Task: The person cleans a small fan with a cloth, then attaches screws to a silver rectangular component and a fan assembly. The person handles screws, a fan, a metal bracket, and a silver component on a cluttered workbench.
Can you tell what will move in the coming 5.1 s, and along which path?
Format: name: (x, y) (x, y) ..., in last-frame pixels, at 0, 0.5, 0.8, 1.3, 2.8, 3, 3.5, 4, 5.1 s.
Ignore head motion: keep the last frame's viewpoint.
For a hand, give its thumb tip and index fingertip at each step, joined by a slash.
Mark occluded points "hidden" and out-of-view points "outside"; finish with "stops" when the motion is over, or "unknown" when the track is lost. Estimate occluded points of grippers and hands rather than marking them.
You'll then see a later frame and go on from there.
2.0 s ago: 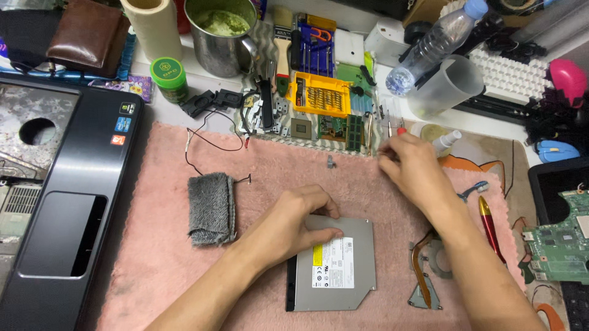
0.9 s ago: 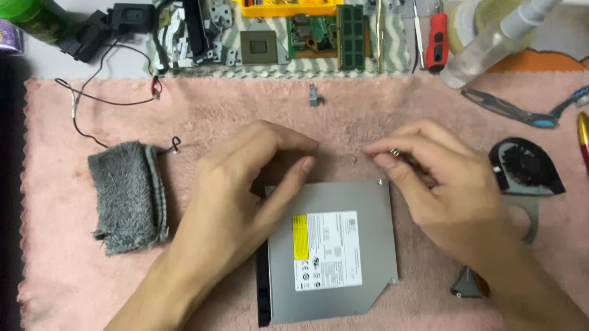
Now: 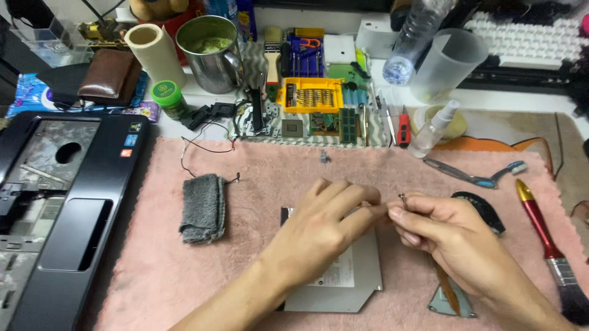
thin silver precision screwdriver: (398, 200) (418, 176) (414, 202) (411, 205) (391, 197) (392, 197) hidden hidden hidden
left hand: (372, 219)/(384, 207) (365, 202)/(366, 203) (368, 206)/(368, 207) (372, 215)/(372, 213) (366, 212)/(367, 204) (366, 211)/(368, 205) (371, 208)/(368, 197) (356, 214)/(364, 207) (357, 211)/(364, 207)
right hand: (394, 212)/(399, 232) (406, 183)/(391, 170) (401, 214)/(416, 195) (390, 219)/(402, 200) (377, 210)/(383, 180) (377, 211)/(382, 179) (367, 209)/(375, 185) (368, 204)/(373, 186) (364, 204)/(370, 188)

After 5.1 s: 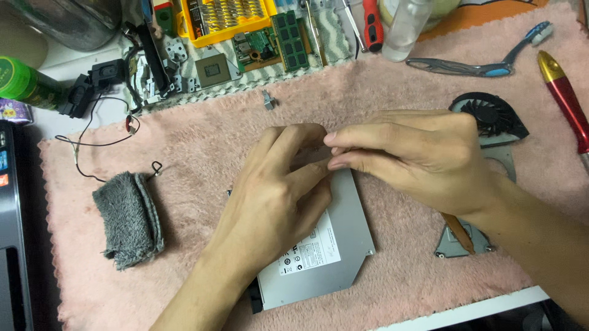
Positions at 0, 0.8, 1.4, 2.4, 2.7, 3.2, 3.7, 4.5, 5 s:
silver optical disc drive: (315, 244) (309, 238) (305, 234) stops
thin silver precision screwdriver: hidden (337, 153) (343, 154) (342, 159) (339, 159) (334, 153) (256, 154) (272, 191) (280, 191)
tiny silver screw: hidden hidden (309, 152) hidden hidden hidden (222, 186) (216, 221) (219, 220)
left hand: (323, 174)/(331, 166) (324, 178)/(335, 158) (275, 147)/(279, 136) (310, 145)/(303, 147) (292, 127)/(286, 131) (189, 164)/(205, 182) (224, 190)/(223, 181) (228, 229)/(222, 217) (229, 227)/(223, 218)
right hand: (329, 164)/(331, 141) (338, 157)/(327, 135) (349, 157)/(343, 140) (343, 150)/(344, 141) (335, 156)/(342, 140) (333, 162)/(337, 134) (266, 160)/(282, 117) (283, 201)/(283, 164) (289, 202)/(289, 167)

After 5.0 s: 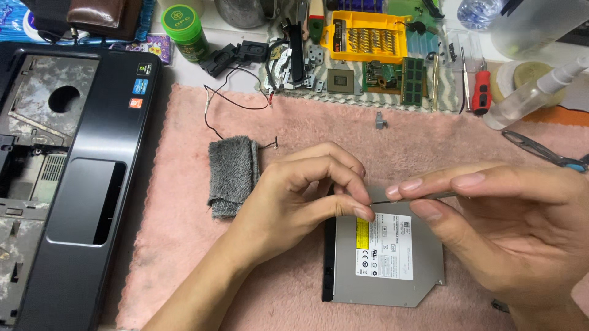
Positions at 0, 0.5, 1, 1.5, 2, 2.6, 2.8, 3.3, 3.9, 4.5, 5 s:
thin silver precision screwdriver: (423, 198) (424, 201) (425, 202) (425, 207) (425, 209) (410, 196) (396, 175) (370, 161) (374, 163) (361, 172) (360, 174)
tiny silver screw: (371, 204) (371, 206) hidden hidden hidden hidden hidden hidden hidden (338, 186) (336, 186)
left hand: (370, 213)/(365, 204) (370, 213)/(365, 204) (371, 210)/(365, 204) (370, 207)/(363, 200) (371, 205)/(364, 201) (365, 197)/(359, 194) (356, 184)/(353, 179) (345, 182)/(342, 179) (340, 187)/(342, 190) (332, 186)/(337, 189) (333, 188)/(340, 187)
right hand: (419, 211)/(457, 180) (420, 212)/(462, 184) (414, 212)/(466, 189) (412, 214)/(465, 199) (412, 215)/(472, 199) (399, 204)/(443, 184) (382, 182)/(418, 158) (362, 164)/(389, 143) (366, 165)/(395, 143) (354, 179)/(373, 157) (354, 179)/(374, 158)

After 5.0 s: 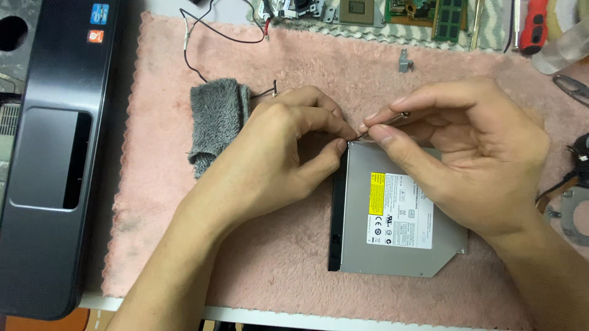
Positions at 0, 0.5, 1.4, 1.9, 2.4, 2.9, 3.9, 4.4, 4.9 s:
silver optical disc drive: (398, 211) (398, 210) (398, 209) (397, 209) (397, 210) (393, 210) (397, 215) (396, 213) (390, 199)
thin silver precision screwdriver: (380, 126) (383, 131) (384, 130) (380, 128) (377, 123) (353, 134) (553, 56) (452, 125) (473, 132)
left hand: (345, 144)/(354, 142) (343, 152)/(353, 142) (342, 152)/(353, 142) (344, 153)/(353, 142) (341, 155)/(350, 144) (339, 155)/(343, 145) (388, 226)/(383, 141) (377, 293)/(419, 174) (375, 281)/(393, 153)
right hand: (371, 134)/(400, 104) (372, 136)/(403, 114) (372, 134)/(402, 111) (369, 132)/(401, 107) (356, 128)/(376, 101) (356, 121)/(361, 96) (565, 61)/(532, 52) (438, 131)/(432, 123) (455, 132)/(447, 120)

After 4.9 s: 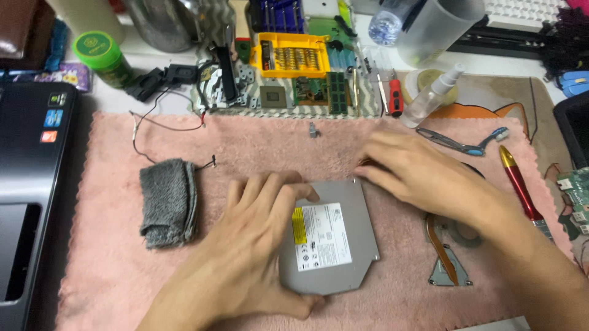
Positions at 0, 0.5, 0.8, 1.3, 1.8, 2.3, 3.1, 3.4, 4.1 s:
silver optical disc drive: (320, 238) (305, 215) (304, 216) (303, 216) (303, 216) (302, 217) (308, 212) stops
thin silver precision screwdriver: (369, 177) (384, 179) (369, 224) (370, 229) (369, 230) (386, 220) (384, 212) stops
left hand: (317, 313)/(309, 202) (312, 286)/(292, 183) (314, 286)/(294, 181) (312, 288)/(293, 183) (313, 287)/(293, 183) (312, 287)/(293, 186) (316, 286)/(297, 179) stops
right hand: (357, 178)/(352, 169) (383, 194)/(374, 190) (367, 228)/(364, 225) (374, 232)/(365, 225) (370, 232)/(363, 227) (385, 226)/(375, 220) (381, 213)/(382, 201) (379, 209)/(383, 199) (381, 211)/(385, 204)

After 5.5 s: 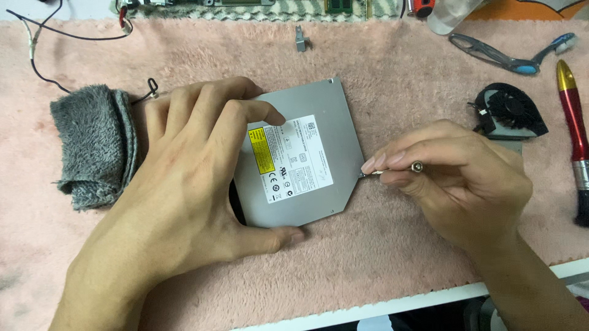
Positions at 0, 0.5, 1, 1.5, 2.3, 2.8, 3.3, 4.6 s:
silver optical disc drive: (290, 159) (291, 159) (286, 161) (289, 156) (312, 161) (348, 152) (310, 197) (322, 290)
thin silver precision screwdriver: (392, 170) (395, 170) (374, 165) (392, 154) (418, 138) (408, 141) stops
small metal bracket: (301, 39) (301, 39) (301, 39) (301, 39) (301, 39) (301, 38) (301, 37) (423, 222)
left hand: (305, 250)/(270, 118) (305, 248)/(270, 118) (298, 251)/(269, 118) (299, 247)/(266, 111) (329, 237)/(332, 97) (391, 242)/outside (414, 297)/(286, 125) (450, 291)/(361, 260)
right hand: (377, 173)/(392, 163) (363, 167)/(401, 170) (348, 186)/(390, 159) (370, 173)/(415, 191) (423, 143)/(424, 132) (428, 101)/(422, 85) (309, 35)/outside (480, 133)/(444, 125)

